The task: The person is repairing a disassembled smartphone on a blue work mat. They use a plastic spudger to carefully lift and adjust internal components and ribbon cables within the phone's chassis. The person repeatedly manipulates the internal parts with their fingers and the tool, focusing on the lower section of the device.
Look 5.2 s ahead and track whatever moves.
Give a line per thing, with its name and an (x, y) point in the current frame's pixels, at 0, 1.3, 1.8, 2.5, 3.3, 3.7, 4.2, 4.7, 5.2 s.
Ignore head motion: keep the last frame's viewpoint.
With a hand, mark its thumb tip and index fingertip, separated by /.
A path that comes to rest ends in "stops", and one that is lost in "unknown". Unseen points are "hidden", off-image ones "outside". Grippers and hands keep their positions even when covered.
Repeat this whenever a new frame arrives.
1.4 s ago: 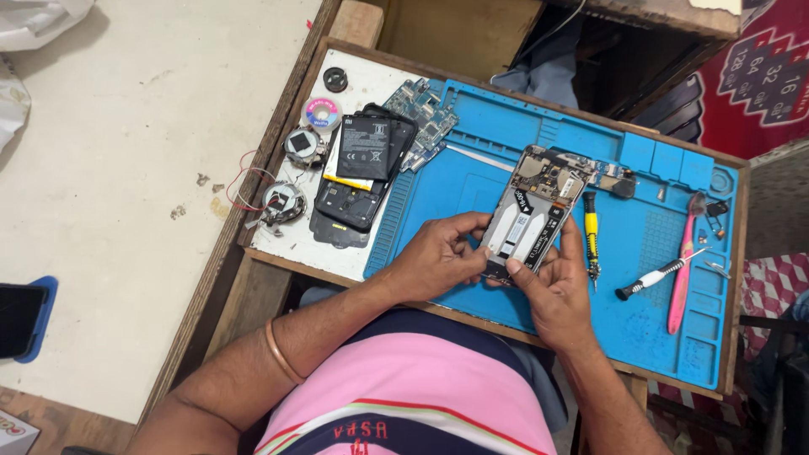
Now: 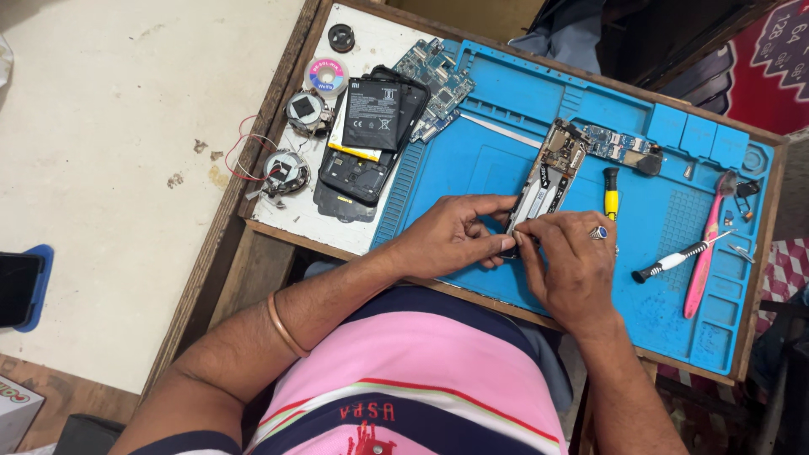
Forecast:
opened smartphone chassis: (546, 187) (547, 186) (539, 177) (547, 181) (542, 177) (540, 177) (535, 171) (534, 169) (540, 180)
white adhesive strip: (527, 200) (525, 204) (520, 189) (530, 197) (521, 190) (519, 189) (515, 182) (514, 179) (516, 186)
left hand: (508, 243)/(526, 203) (507, 236)/(523, 198) (507, 226)/(518, 190) (508, 237)/(525, 198) (504, 220)/(513, 186) (501, 218)/(512, 184) (498, 214)/(507, 179) (496, 212)/(506, 179) (494, 214)/(509, 185)
right hand: (522, 234)/(526, 226) (519, 250)/(527, 244) (514, 269)/(520, 264) (522, 230)/(528, 223) (494, 290)/(501, 288) (542, 282)/(549, 282) (562, 269)/(581, 252) (560, 269)/(575, 258) (782, 253)/(766, 230)

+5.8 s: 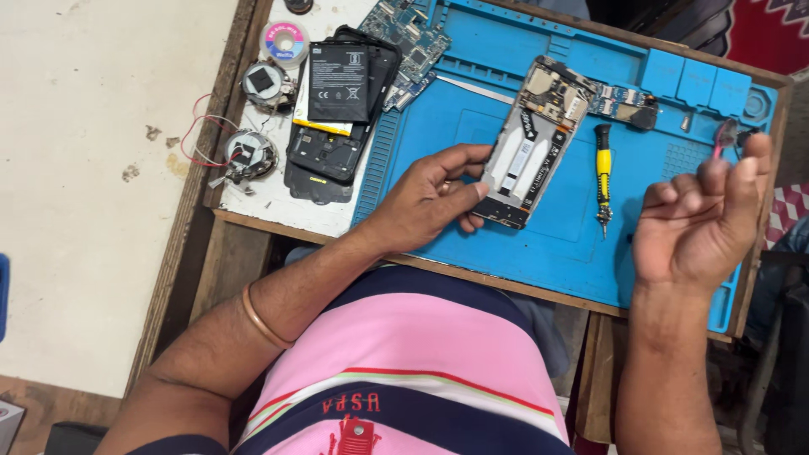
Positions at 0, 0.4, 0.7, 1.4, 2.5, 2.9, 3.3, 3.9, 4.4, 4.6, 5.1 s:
opened smartphone chassis: (533, 143) (536, 144) (535, 145) (539, 150) (537, 148) (540, 149) (545, 151) (532, 151) (535, 158) (537, 158) (545, 163)
white adhesive strip: (508, 150) (512, 166) (515, 166) (518, 169) (513, 169) (513, 170) (516, 170) (509, 160) (514, 167) (516, 168) (523, 175)
left hand: (484, 187)/(498, 152) (490, 205)/(505, 162) (493, 209)/(507, 164) (492, 209)/(508, 168) (489, 202)/(505, 163) (492, 202)/(502, 163) (491, 201)/(504, 165) (489, 197)/(498, 154) (492, 203)/(506, 162) (491, 206)/(507, 163) (498, 212)/(514, 170)
right hand: (739, 170)/(751, 157) (516, 202)/(523, 194) (508, 193)/(515, 190) (506, 199)/(517, 198) (500, 236)/(506, 231) (495, 246)/(502, 241) (496, 257)/(498, 253) (598, 210)/(599, 216) (566, 207)/(546, 212) (543, 202)/(535, 191) (526, 192)/(532, 184)

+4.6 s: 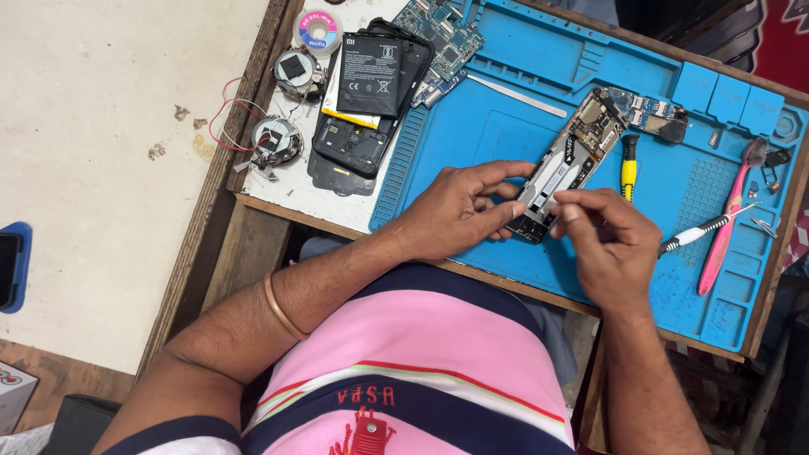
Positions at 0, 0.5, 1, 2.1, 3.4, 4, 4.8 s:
right hand: (569, 209)/(561, 197) (553, 197)/(560, 190) (580, 201)/(564, 203) (547, 200)/(557, 195) (532, 218)/(544, 215) (542, 200)/(549, 190) (530, 226)/(538, 222)

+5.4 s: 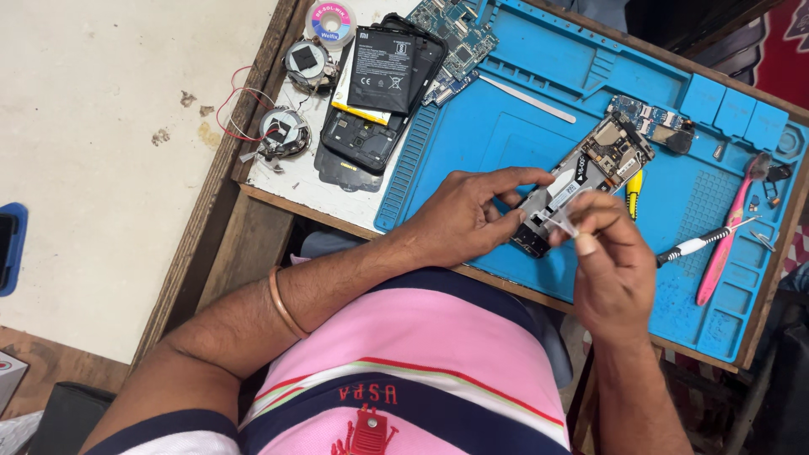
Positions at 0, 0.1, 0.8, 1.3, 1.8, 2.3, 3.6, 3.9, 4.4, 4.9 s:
opened smartphone chassis: (583, 183) (582, 185) (580, 198) (577, 202) (561, 206) (581, 205) (623, 237) stops
white adhesive strip: (561, 217) (570, 219) (631, 204) (670, 206) (550, 196) (555, 200) hidden hidden hidden (546, 218)
left hand: (515, 215)/(548, 173) (517, 215)/(548, 174) (518, 220)/(548, 187) (517, 221)/(546, 190) (517, 222)/(540, 188) (523, 223)/(541, 193) (527, 257)/(542, 248) (526, 249)/(541, 246) (523, 249)/(549, 237) (523, 217)/(542, 215)
right hand: (582, 235)/(576, 238) (597, 229)/(585, 230) (717, 222)/(702, 232) (769, 230)/(758, 241) (798, 257)/(789, 262) (777, 210)/(768, 208) (543, 247)/(546, 239) (540, 247)/(551, 234) (560, 235)/(571, 229) (761, 209)/(759, 217)

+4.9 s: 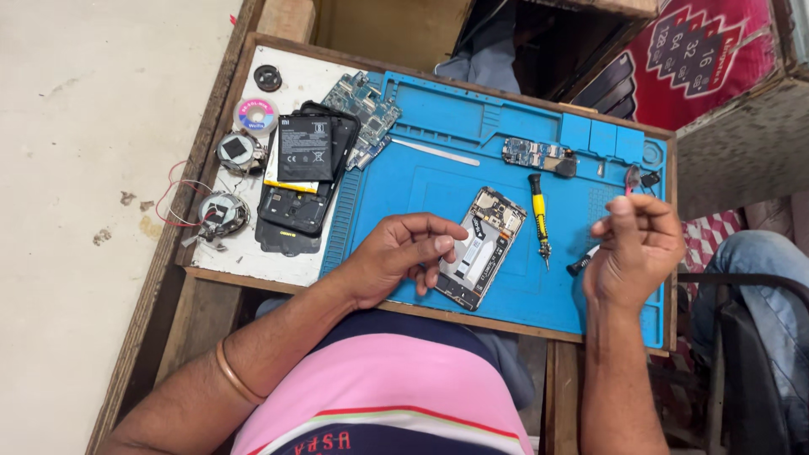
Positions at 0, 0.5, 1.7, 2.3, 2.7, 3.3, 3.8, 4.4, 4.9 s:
opened smartphone chassis: (480, 248) (480, 248) (465, 216) (463, 215) (459, 206) (440, 199) (440, 195) (434, 211) (428, 212)
white adhesive strip: (465, 240) (465, 240) hidden hidden (451, 199) (442, 192) (442, 192) (456, 217) (453, 218)
left hand: (445, 243)/(464, 238) (447, 243)/(463, 237) (461, 272)/(480, 172) (452, 258)/(458, 158) (459, 217)/(463, 178) (442, 201)/(450, 171) (431, 190)/(451, 173) (446, 224)/(467, 188) (446, 227)/(460, 191)
right hand: (628, 201)/(629, 207) (593, 210)/(604, 197) (552, 205)/(555, 200) (526, 218)/(523, 204) (544, 210)/(545, 213) (556, 204)/(533, 235) (609, 203)/(584, 201) (460, 227)/(465, 217) (458, 222)/(462, 217)

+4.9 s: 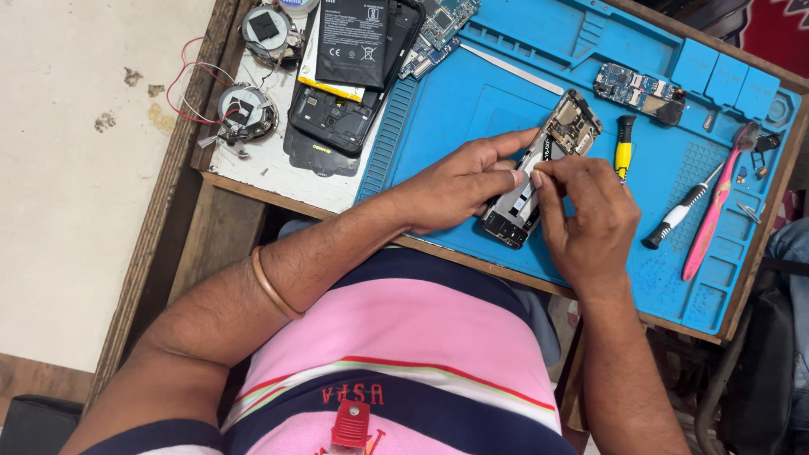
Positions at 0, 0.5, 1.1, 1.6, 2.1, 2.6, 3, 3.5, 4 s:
opened smartphone chassis: (542, 168) (543, 170) (547, 172) (548, 178) (539, 185) stops
white adhesive strip: (531, 166) (531, 169) (529, 181) (538, 180) (539, 185) (535, 192) (533, 189) (536, 182) (536, 183)
left hand: (521, 175)/(543, 131) (524, 180)/(545, 130) (521, 190)/(548, 130) (521, 186)/(539, 117) (538, 195)/(543, 171) (533, 189)/(530, 182) (537, 187)/(541, 180) (532, 191)/(540, 165) (525, 190)/(536, 157)
right hand: (537, 172)/(546, 167) (541, 175)/(545, 170) (536, 183)/(547, 181) (544, 189)/(553, 187) (551, 186)/(550, 184) (538, 206)/(542, 176) (533, 189)/(542, 178) (541, 186)/(545, 180) (555, 187)/(557, 182)

